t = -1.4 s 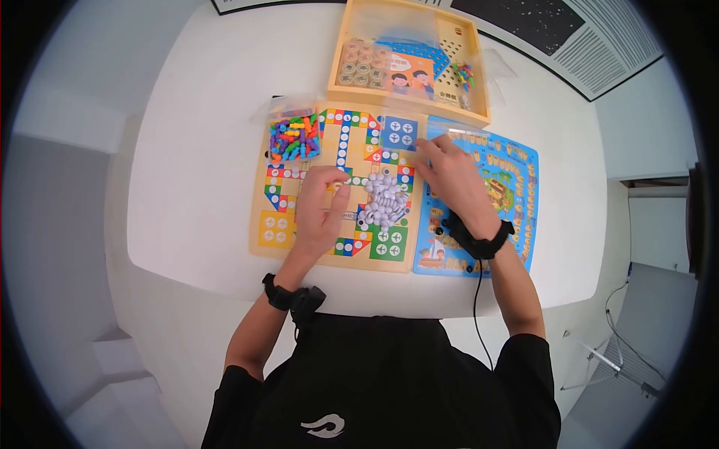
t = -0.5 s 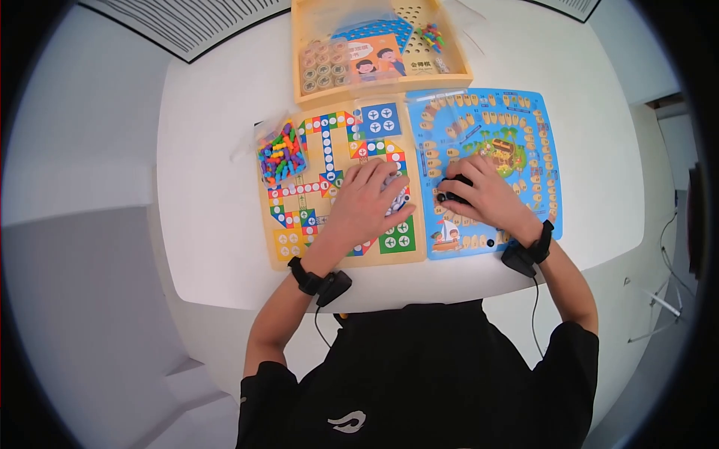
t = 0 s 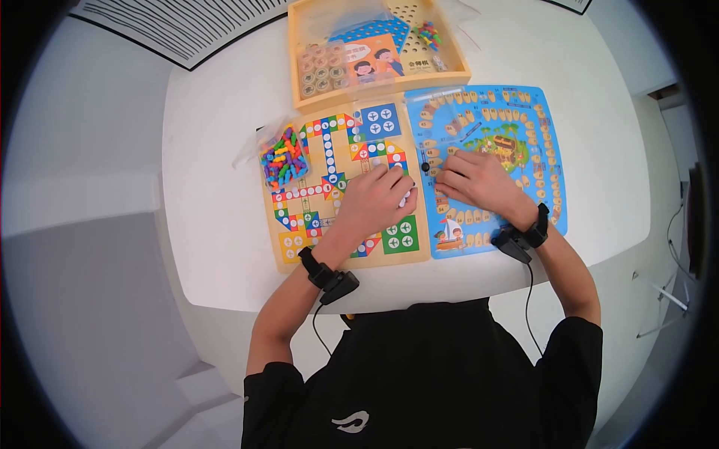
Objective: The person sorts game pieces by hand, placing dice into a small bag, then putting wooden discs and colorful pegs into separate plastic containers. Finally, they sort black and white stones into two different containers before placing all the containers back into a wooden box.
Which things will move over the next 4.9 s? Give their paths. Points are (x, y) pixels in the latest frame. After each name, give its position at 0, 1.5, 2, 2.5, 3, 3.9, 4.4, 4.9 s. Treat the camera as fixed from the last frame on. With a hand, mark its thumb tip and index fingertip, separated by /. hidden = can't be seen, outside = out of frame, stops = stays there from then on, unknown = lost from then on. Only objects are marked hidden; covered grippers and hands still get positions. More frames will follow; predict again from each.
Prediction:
handful of white stones: (395, 193) (374, 119) stops
handful of black stones: (452, 182) (428, 112) stops
handful of black stones: hidden (470, 175) (470, 175) (470, 175) (470, 175) (470, 175) (463, 180) (455, 172)
left hand: (411, 189)/(403, 189) (400, 112)/(393, 108) (385, 137)/(383, 132) (367, 168)/(364, 165) (370, 163)/(364, 160) (380, 169)/(372, 144) (423, 220)/(422, 175) (409, 194)/(398, 169)
right hand: (440, 188)/(451, 182) (617, 218)/(607, 215) (509, 270)/(499, 263) (481, 288)/(485, 279) (481, 308)/(482, 302) (452, 98)/(445, 82) (452, 197)/(449, 161) (448, 181)/(453, 169)

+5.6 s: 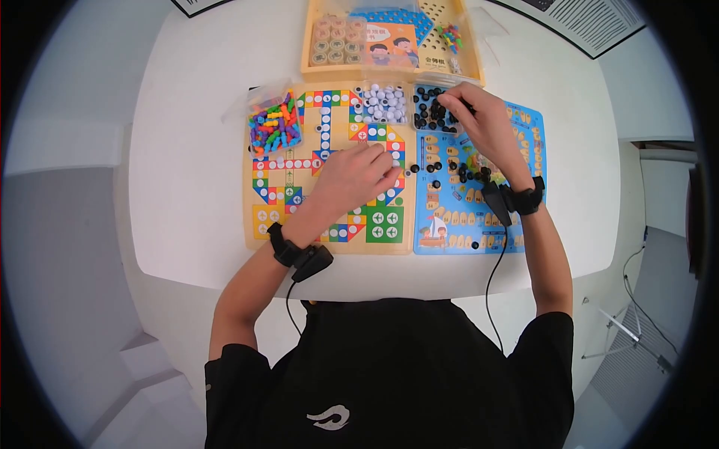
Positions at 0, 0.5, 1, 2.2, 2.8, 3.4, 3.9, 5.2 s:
left hand: (396, 170)/(379, 172) (392, 167)/(375, 172) (400, 179)/(393, 165) (367, 190)/(376, 173) (369, 167)/(373, 160) (395, 179)/(399, 141) (387, 196)/(389, 178) (410, 88)/(395, 89)
right hand: (442, 102)/(449, 103) (450, 111)/(452, 102) (484, 186)/(478, 166) (435, 183)/(429, 159) (441, 184)/(439, 172) (462, 195)/(469, 160) (461, 187)/(457, 174) (478, 205)/(481, 167)

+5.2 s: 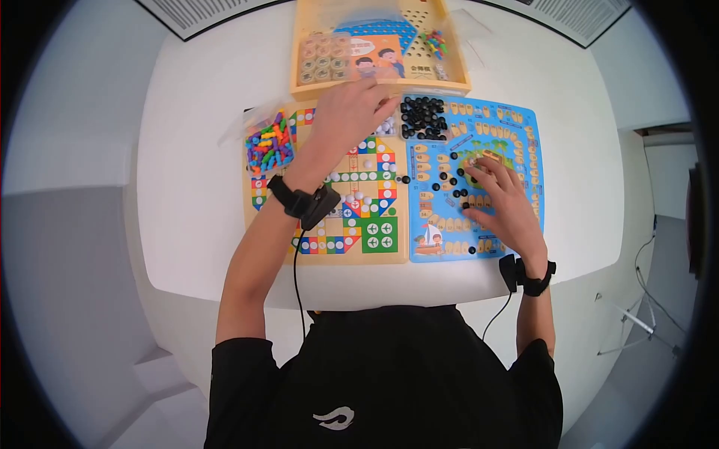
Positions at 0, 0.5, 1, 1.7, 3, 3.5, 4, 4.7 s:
left hand: (395, 99)/(381, 101) (361, 219)/(366, 180) (341, 214)/(348, 202) (346, 211)/(341, 205) (342, 225)/(344, 207) (376, 203)/(377, 182) (398, 194)/(400, 166) (361, 220)/(365, 206)
right hand: (472, 211)/(472, 172) (457, 205)/(451, 187) (461, 204)/(454, 197) (464, 152)/(466, 134) (442, 144)/(437, 133) (414, 193)/(410, 170) (447, 189)/(445, 172) (476, 214)/(469, 205)

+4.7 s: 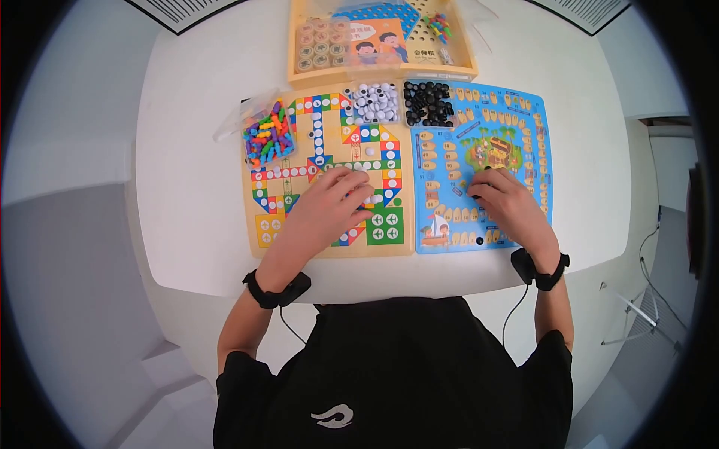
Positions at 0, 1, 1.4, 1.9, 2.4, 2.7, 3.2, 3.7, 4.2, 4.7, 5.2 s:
black stone: (480, 240) (480, 240) (480, 240) (480, 240) (480, 240) (480, 240) (480, 240) (477, 237) (480, 199) hidden hidden
left hand: (365, 211)/(369, 197) (363, 198)/(366, 193) (363, 199)/(369, 193) (361, 172)/(366, 164) (368, 120)/(367, 102) (342, 203)/(342, 173) (368, 203)/(373, 182) (327, 194)/(328, 184) (376, 166)/(377, 155) (369, 175)/(370, 162) (357, 187)/(359, 179)
right hand: (484, 204)/(476, 195) (490, 152)/(488, 135) (490, 209)/(486, 185) (483, 204)/(480, 197) (483, 190)/(480, 180) (466, 137)/(466, 117) (485, 208)/(482, 196) (480, 238)/(479, 229) (479, 203)/(473, 200) (449, 139)/(451, 134) (476, 187)/(476, 177)

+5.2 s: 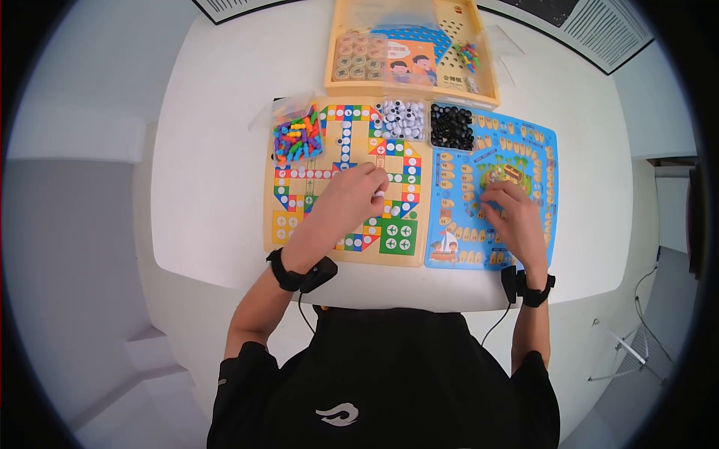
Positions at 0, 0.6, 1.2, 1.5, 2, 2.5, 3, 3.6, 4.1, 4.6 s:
left hand: (377, 196)/(380, 189) (398, 119)/(401, 102) (376, 130)/(376, 117) (356, 143)/(355, 135) (346, 147)/(344, 140) (342, 162)/(343, 155) (413, 127)/(414, 118) (328, 212)/(330, 195) (368, 211)/(373, 192) (392, 204)/(395, 199)
right hand: (487, 209)/(489, 200) (486, 211)/(488, 205) (480, 210)/(483, 203) (479, 209)/(482, 201) (479, 208)/(481, 201) (478, 208)/(481, 200) (478, 210)/(481, 201) (472, 227)/(475, 196) (482, 225)/(482, 207) (505, 215)/(507, 202)

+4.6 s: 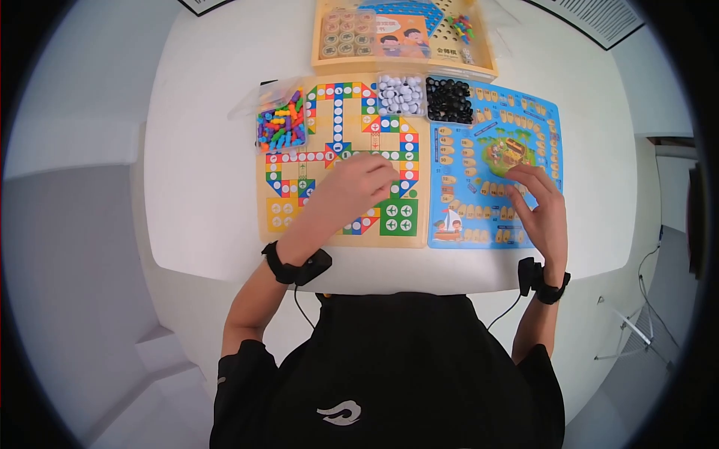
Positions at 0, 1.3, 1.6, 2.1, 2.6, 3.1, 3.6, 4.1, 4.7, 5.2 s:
clear plastic container for white stones: (401, 95) (402, 94) (401, 96) (380, 178) (376, 200) (434, 193) (431, 144) (429, 125) stops
clear plastic container for black stones: (449, 100) (448, 99) (448, 99) (431, 177) (433, 190) (443, 216) (450, 163) (450, 146) (449, 141) (442, 146)
left hand: (390, 184)/(393, 178) (397, 111)/(399, 99) (400, 111)/(404, 89) (374, 208)/(381, 179) (372, 226)/(374, 192) (429, 224)/(442, 181) (429, 179)/(438, 125) (425, 158)/(425, 102) (384, 146)/(370, 112) (287, 137)/(284, 115)
right hand: (510, 191)/(511, 177) (464, 137)/(460, 114) (465, 142)/(460, 115) (445, 229)/(441, 199) (444, 243)/(440, 213) (501, 215)/(510, 185) (446, 174)/(457, 140) (440, 158)/(450, 119) (434, 152)/(447, 116) (434, 152)/(447, 117)

